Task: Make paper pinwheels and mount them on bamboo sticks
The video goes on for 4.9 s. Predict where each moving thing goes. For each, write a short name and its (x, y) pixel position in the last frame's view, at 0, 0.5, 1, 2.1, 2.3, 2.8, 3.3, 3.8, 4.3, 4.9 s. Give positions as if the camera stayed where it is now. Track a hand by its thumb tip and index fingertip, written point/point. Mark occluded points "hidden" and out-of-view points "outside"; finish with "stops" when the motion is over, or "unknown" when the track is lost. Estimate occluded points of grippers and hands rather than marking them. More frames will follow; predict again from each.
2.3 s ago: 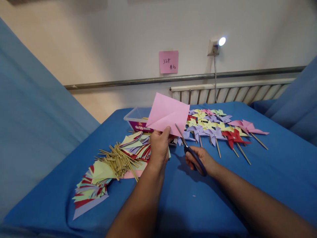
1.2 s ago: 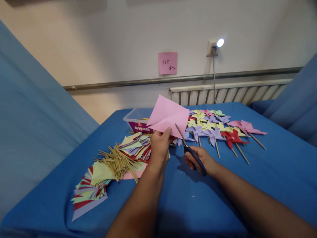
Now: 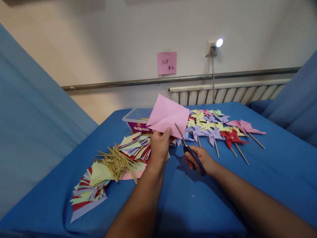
pink square pinwheel paper: (168, 116) (169, 116) (169, 116) (170, 116) (170, 116) (170, 116) (170, 116) (169, 115) (168, 118) (147, 120)
left hand: (174, 128)/(172, 126) (174, 128)/(172, 127) (174, 127)/(172, 125) (174, 128)/(173, 126) (175, 128)/(173, 126) (174, 128)/(173, 125) (174, 128)/(173, 126) (174, 128)/(172, 125) (174, 127)/(172, 125) (153, 123)/(151, 123)
right hand: (183, 154)/(186, 160) (183, 153)/(186, 159) (183, 154)/(187, 159) (183, 153)/(187, 159) (183, 153)/(187, 159) (183, 153)/(187, 159) (183, 153)/(187, 159) (183, 154)/(187, 159) (182, 154)/(187, 158) (186, 160)/(192, 162)

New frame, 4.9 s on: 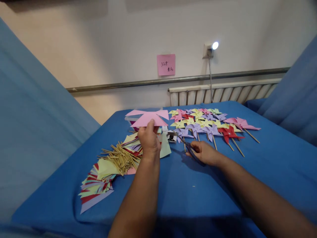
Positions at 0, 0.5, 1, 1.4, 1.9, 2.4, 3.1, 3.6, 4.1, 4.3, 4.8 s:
pink square pinwheel paper: (150, 117) (153, 115) (171, 119) (183, 126) (183, 126) (177, 126) (179, 127) (181, 128) stops
dark-handled scissors: (188, 146) (170, 167) stops
left hand: (155, 120)/(153, 120) (154, 120)/(152, 121) (166, 124)/(166, 120) (179, 129)/(177, 125) (180, 128)/(177, 127) (175, 127)/(172, 124) (181, 128)/(178, 125) (186, 130)/(182, 126) (187, 132)/(183, 126) stops
right hand: (186, 154)/(192, 156) (176, 169)/(176, 166) (178, 143)/(173, 144) (191, 129)/(190, 125) (188, 132)/(189, 126) (196, 128)/(200, 120) (187, 137)/(187, 139) (190, 136)/(191, 139) stops

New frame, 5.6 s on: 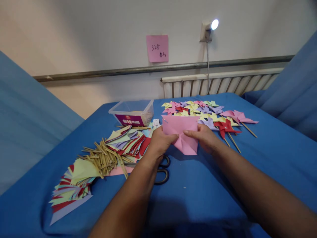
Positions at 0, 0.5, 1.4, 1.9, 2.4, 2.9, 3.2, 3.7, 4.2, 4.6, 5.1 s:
pink square pinwheel paper: (181, 133) (181, 137) (183, 125) (181, 127) (166, 124) (171, 124) (173, 124) (174, 125) stops
left hand: (181, 136)/(177, 128) (181, 139)/(179, 130) (182, 130)/(182, 128) (183, 132)/(180, 132) (165, 125)/(165, 118) (174, 128)/(171, 125) (178, 130)/(173, 131) (181, 131)/(177, 133) (182, 132)/(177, 134) (182, 132)/(179, 134) (182, 132)/(176, 134)
right hand: (184, 132)/(182, 127) (180, 139)/(179, 130) (186, 126)/(186, 124) (182, 129)/(182, 127) (183, 138)/(180, 125) (178, 140)/(178, 140) (183, 134)/(183, 136) (182, 134)/(184, 137) (183, 134)/(185, 137) (182, 134)/(186, 138) (183, 133)/(185, 134)

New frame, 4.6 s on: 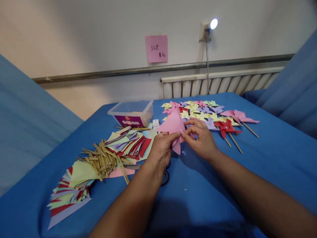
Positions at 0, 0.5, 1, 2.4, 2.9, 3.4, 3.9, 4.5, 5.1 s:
pink square pinwheel paper: (175, 127) (175, 128) (182, 136) (182, 130) (167, 127) (172, 128) (176, 129) (177, 131) (179, 131)
left hand: (182, 132)/(179, 135) (182, 133)/(176, 135) (181, 141)/(175, 142) (184, 134)/(182, 137) (167, 126)/(165, 121) (173, 129)/(173, 125) (180, 131)/(175, 135) (181, 131)/(176, 135) (181, 134)/(178, 136)
right hand: (182, 135)/(186, 138) (183, 134)/(185, 135) (185, 137)/(182, 127) (184, 131)/(186, 124) (187, 132)/(191, 119) (179, 140)/(178, 140) (186, 132)/(187, 137) (186, 132)/(186, 137) (189, 126)/(193, 118)

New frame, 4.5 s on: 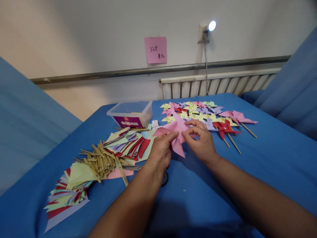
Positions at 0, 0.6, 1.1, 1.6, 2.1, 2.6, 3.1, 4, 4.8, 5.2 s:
pink square pinwheel paper: (176, 132) (178, 132) (178, 138) (179, 137) (181, 133) (186, 126) (181, 131) (180, 132) (167, 128) (169, 130)
left hand: (180, 132)/(175, 136) (180, 134)/(177, 137) (180, 141)/(177, 139) (179, 140)/(177, 140) (180, 135)/(179, 133) (180, 131)/(180, 130) (183, 133)/(181, 134) (182, 134)/(178, 139) (167, 127)/(167, 122) (170, 128)/(170, 124)
right hand: (185, 133)/(185, 138) (188, 127)/(192, 119) (178, 140)/(176, 133) (178, 138)/(178, 132) (181, 132)/(181, 128) (189, 127)/(189, 126) (182, 131)/(184, 126) (181, 132)/(182, 127) (181, 140)/(177, 135) (182, 142)/(174, 140)

